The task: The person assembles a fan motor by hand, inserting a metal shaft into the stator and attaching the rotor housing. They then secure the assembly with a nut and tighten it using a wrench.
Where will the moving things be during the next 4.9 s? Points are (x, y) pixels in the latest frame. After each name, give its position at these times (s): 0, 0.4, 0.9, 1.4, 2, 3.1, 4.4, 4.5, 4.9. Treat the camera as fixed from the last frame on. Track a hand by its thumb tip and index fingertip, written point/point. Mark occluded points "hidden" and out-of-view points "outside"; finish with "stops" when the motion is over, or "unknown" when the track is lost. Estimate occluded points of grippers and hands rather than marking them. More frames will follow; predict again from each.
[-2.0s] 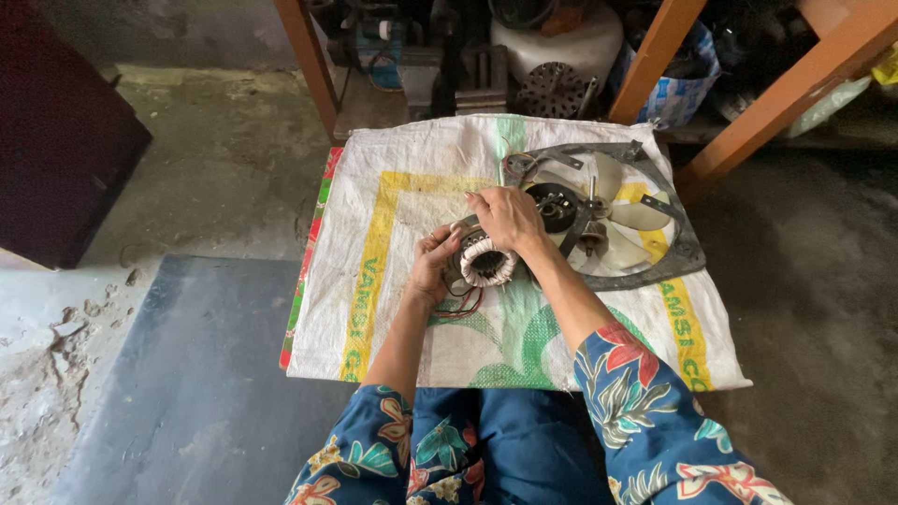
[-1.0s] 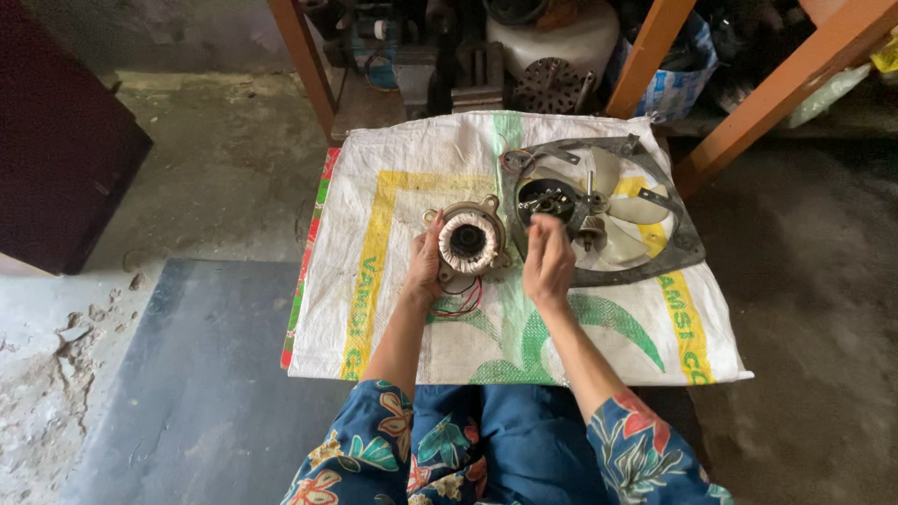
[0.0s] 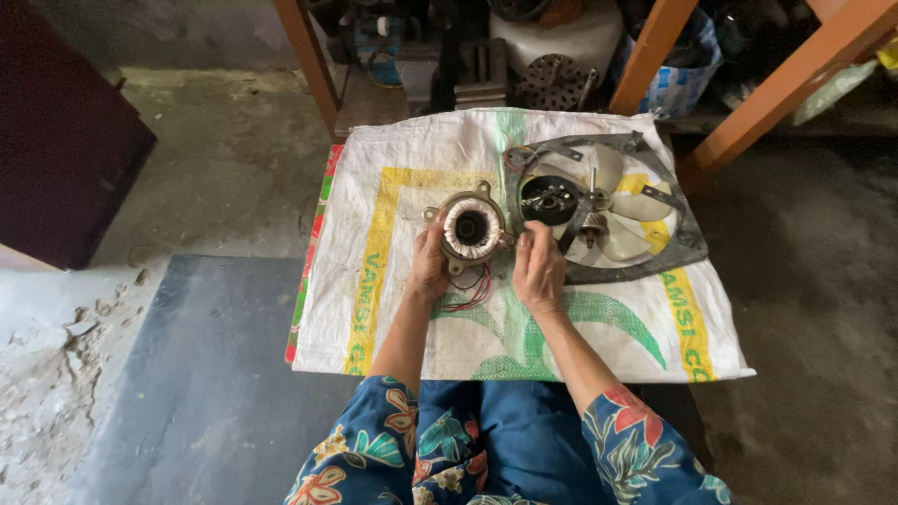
right hand: (527, 233)/(529, 224) (491, 253)/(494, 223) (472, 235)/(466, 242) (472, 240)/(471, 247) (471, 245)/(472, 251) (544, 214)/(540, 205) (593, 199)/(612, 197) (607, 187)/(619, 185) (597, 180)/(609, 184)

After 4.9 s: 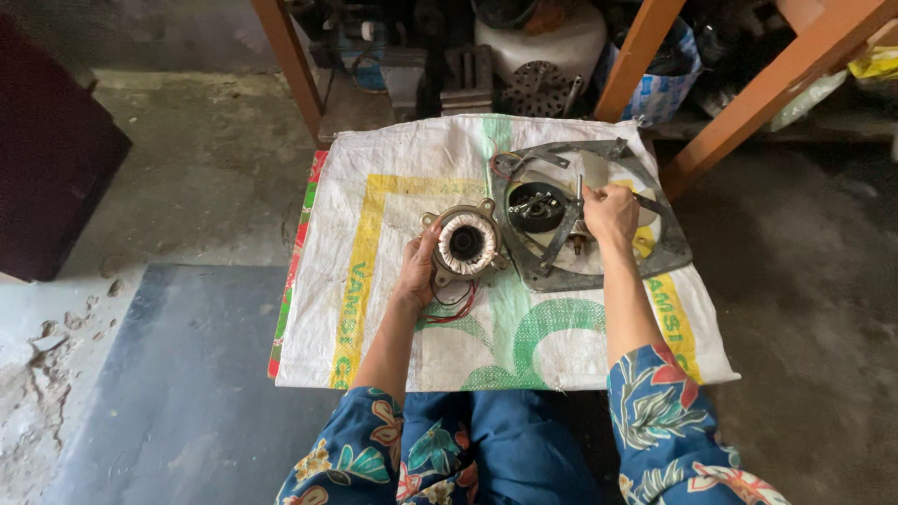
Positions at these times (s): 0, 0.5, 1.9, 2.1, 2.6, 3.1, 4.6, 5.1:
rotor with metal shaft: (581, 233) (582, 232) (467, 232) stops
right hand: (581, 187)/(594, 192) (573, 188)/(594, 181) (488, 201)/(489, 203) (483, 208)/(481, 209) (474, 216)/(477, 215) (473, 223)/(473, 218) (494, 220)/(482, 219) (467, 224)/(494, 224)

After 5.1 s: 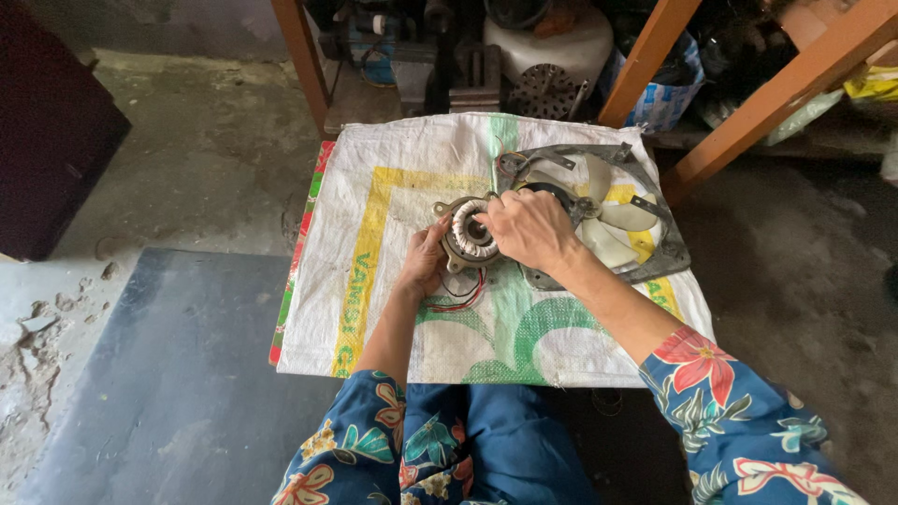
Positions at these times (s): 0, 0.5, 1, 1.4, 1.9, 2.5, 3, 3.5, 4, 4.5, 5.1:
right hand: (479, 217)/(505, 219) (507, 218)/(500, 215) (504, 213)/(492, 208) (481, 207)/(511, 211) (504, 207)/(507, 208) (482, 215)/(507, 215) (519, 217)/(506, 215) (480, 212)/(506, 213) (489, 219)/(509, 225) (493, 225)/(501, 216) (480, 224)/(504, 217)

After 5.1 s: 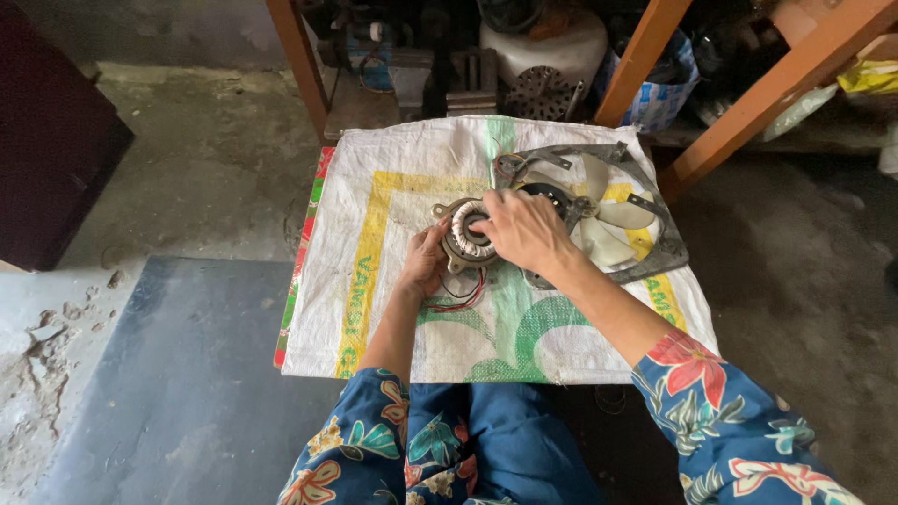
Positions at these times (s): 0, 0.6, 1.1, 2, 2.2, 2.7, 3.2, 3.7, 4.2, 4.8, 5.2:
motor stator with white windings in metal housing: (474, 231) (473, 232) (473, 232) (472, 231) (473, 232) (472, 231) (472, 230) (476, 229) (480, 234) (485, 246) (487, 249)
rotor with metal shaft: (477, 227) (476, 228) (476, 226) (476, 227) (477, 228) (476, 227) (478, 226) (480, 222) (485, 233) (492, 255) (496, 263)
left hand: (443, 223)/(455, 217) (443, 223)/(455, 217) (443, 222)/(455, 217) (442, 224)/(455, 218) (442, 224)/(454, 219) (442, 224)/(453, 217) (444, 223)/(456, 219) (445, 221)/(457, 214) (447, 228)/(456, 223) (452, 240)/(456, 227) (460, 250)/(464, 230)
right hand: (477, 223)/(500, 215) (477, 210)/(507, 210) (483, 207)/(506, 211) (477, 224)/(513, 212) (502, 213)/(503, 210) (477, 222)/(507, 206) (486, 206)/(507, 209) (545, 207)/(535, 220) (510, 254)/(520, 248) (514, 269)/(521, 246) (515, 269)/(523, 257)

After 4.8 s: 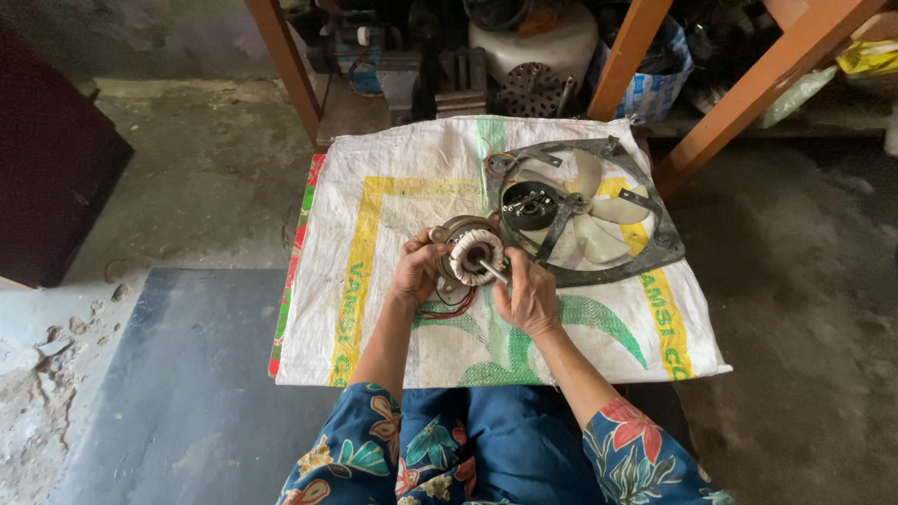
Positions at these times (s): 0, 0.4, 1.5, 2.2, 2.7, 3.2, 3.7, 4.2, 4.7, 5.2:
rotor with metal shaft: (481, 261) (485, 269) (482, 279) (481, 273) (482, 274) (484, 273) (479, 275) (466, 263) stops
bunch of long metal bolts: (526, 206) (526, 206) (526, 206) (526, 206) (526, 206) (526, 206) (526, 206) (526, 206) (528, 222) (530, 238)
left hand: (441, 247)/(444, 234) (449, 257)/(453, 237) (448, 261)/(457, 238) (463, 279)/(457, 231) (470, 289)/(464, 237) (477, 292)/(467, 234) (470, 294)/(466, 242) (460, 279)/(455, 239) stops
right hand: (502, 275)/(508, 252) (504, 275)/(511, 262) (521, 264)/(507, 227) (495, 258)/(499, 231) (496, 259)/(500, 230) (498, 259)/(500, 233) (496, 262)/(503, 229) (513, 214)/(519, 187) (514, 211)/(518, 211) (532, 193)/(530, 194)

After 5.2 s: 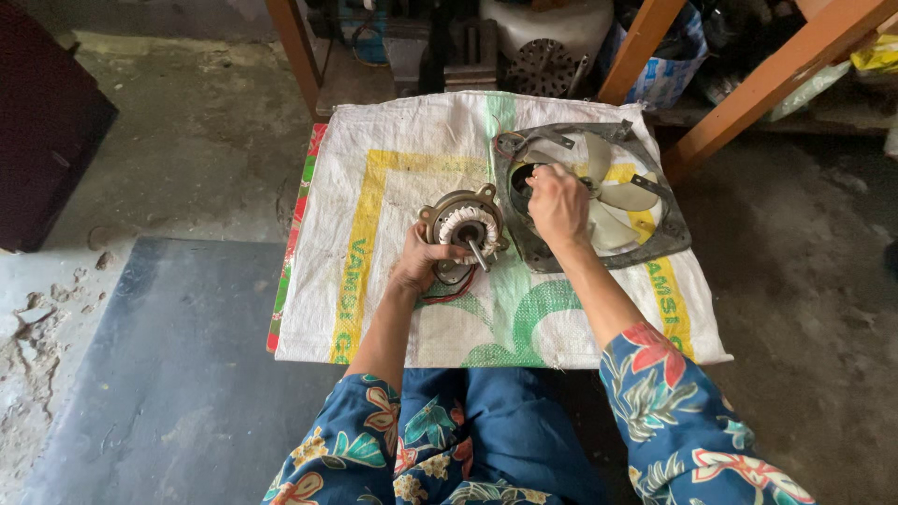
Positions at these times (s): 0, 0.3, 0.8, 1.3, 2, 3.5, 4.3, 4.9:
black round motor end cover: (535, 185) (535, 185) (535, 185) (537, 182) (457, 164) (527, 200) (528, 182) (541, 204)
bunch of long metal bolts: (539, 221) (540, 231) (519, 267) (523, 277) stops
right hand: (541, 175)/(539, 176) (550, 241)/(547, 236) (531, 302)/(527, 286) (532, 190)/(529, 192) (484, 149)/(480, 154) (509, 156)/(532, 167) (515, 215)/(519, 155) (517, 233)/(569, 159)

